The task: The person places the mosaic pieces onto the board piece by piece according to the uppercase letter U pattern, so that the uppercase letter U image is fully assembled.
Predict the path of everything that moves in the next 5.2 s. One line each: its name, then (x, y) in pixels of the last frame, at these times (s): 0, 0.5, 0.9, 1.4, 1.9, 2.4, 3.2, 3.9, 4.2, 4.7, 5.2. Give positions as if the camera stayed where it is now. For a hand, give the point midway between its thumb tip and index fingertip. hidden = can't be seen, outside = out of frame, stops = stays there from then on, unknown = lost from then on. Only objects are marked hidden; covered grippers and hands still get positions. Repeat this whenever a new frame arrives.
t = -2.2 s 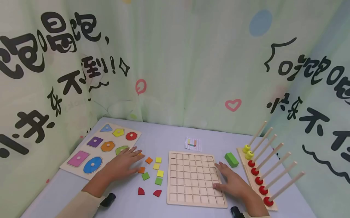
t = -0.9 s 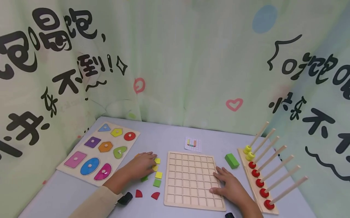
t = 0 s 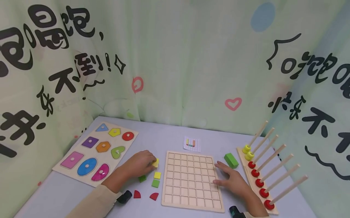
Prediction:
yellow square tile: (155, 165) (161, 160) (167, 161) (174, 161) (176, 161) stops
left hand: (161, 164) (168, 157) (174, 160) (178, 161) (181, 161) (182, 161) (183, 162) (173, 165) (167, 168) (164, 172) (164, 173)

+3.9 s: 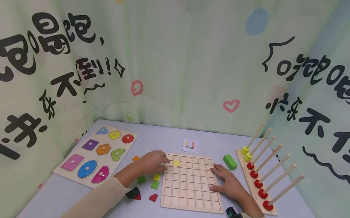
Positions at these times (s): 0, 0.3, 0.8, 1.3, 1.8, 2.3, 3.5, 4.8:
yellow square tile: (156, 177) (156, 177) (156, 177) (157, 177) (157, 177) (156, 177) (169, 170) (176, 169)
left hand: (173, 166) (167, 170) (164, 173) (163, 175) (163, 177) (163, 177) (175, 170) (183, 169)

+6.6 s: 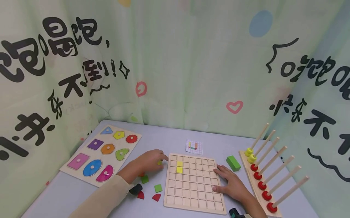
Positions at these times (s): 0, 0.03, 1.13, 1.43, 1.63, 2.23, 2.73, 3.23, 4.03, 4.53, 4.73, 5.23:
yellow square tile: (160, 162) (160, 162) (159, 163) (160, 163) (161, 164) (164, 166) (169, 170) (174, 173) (179, 175) stops
left hand: (171, 163) (170, 163) (165, 163) (166, 163) (167, 164) (170, 166) (175, 169) (180, 174) (185, 176) stops

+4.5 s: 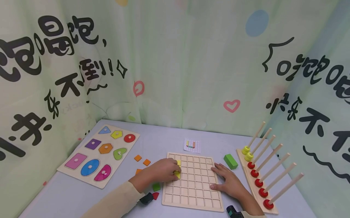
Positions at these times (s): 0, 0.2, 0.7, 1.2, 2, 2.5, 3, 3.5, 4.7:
left hand: (184, 175) (184, 175) (182, 174) (175, 178) (161, 189) (151, 194) (150, 192) (154, 187) (150, 191)

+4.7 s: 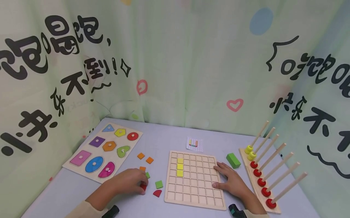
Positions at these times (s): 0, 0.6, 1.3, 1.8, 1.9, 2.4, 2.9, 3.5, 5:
red quarter-circle tile: (143, 187) (148, 182) (164, 177) (171, 177) (172, 178) (178, 178) (180, 178) stops
left hand: (153, 189) (157, 185) (172, 181) (179, 181) (180, 181) (185, 181) (186, 182) (187, 181) (169, 185)

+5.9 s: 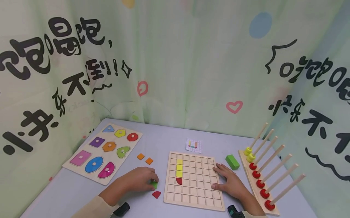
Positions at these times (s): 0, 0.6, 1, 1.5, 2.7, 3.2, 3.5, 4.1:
green square tile: (154, 185) (157, 182) (163, 179) (172, 178) (183, 180) (187, 181) stops
left hand: (162, 186) (165, 183) (170, 180) (179, 179) (190, 181) stops

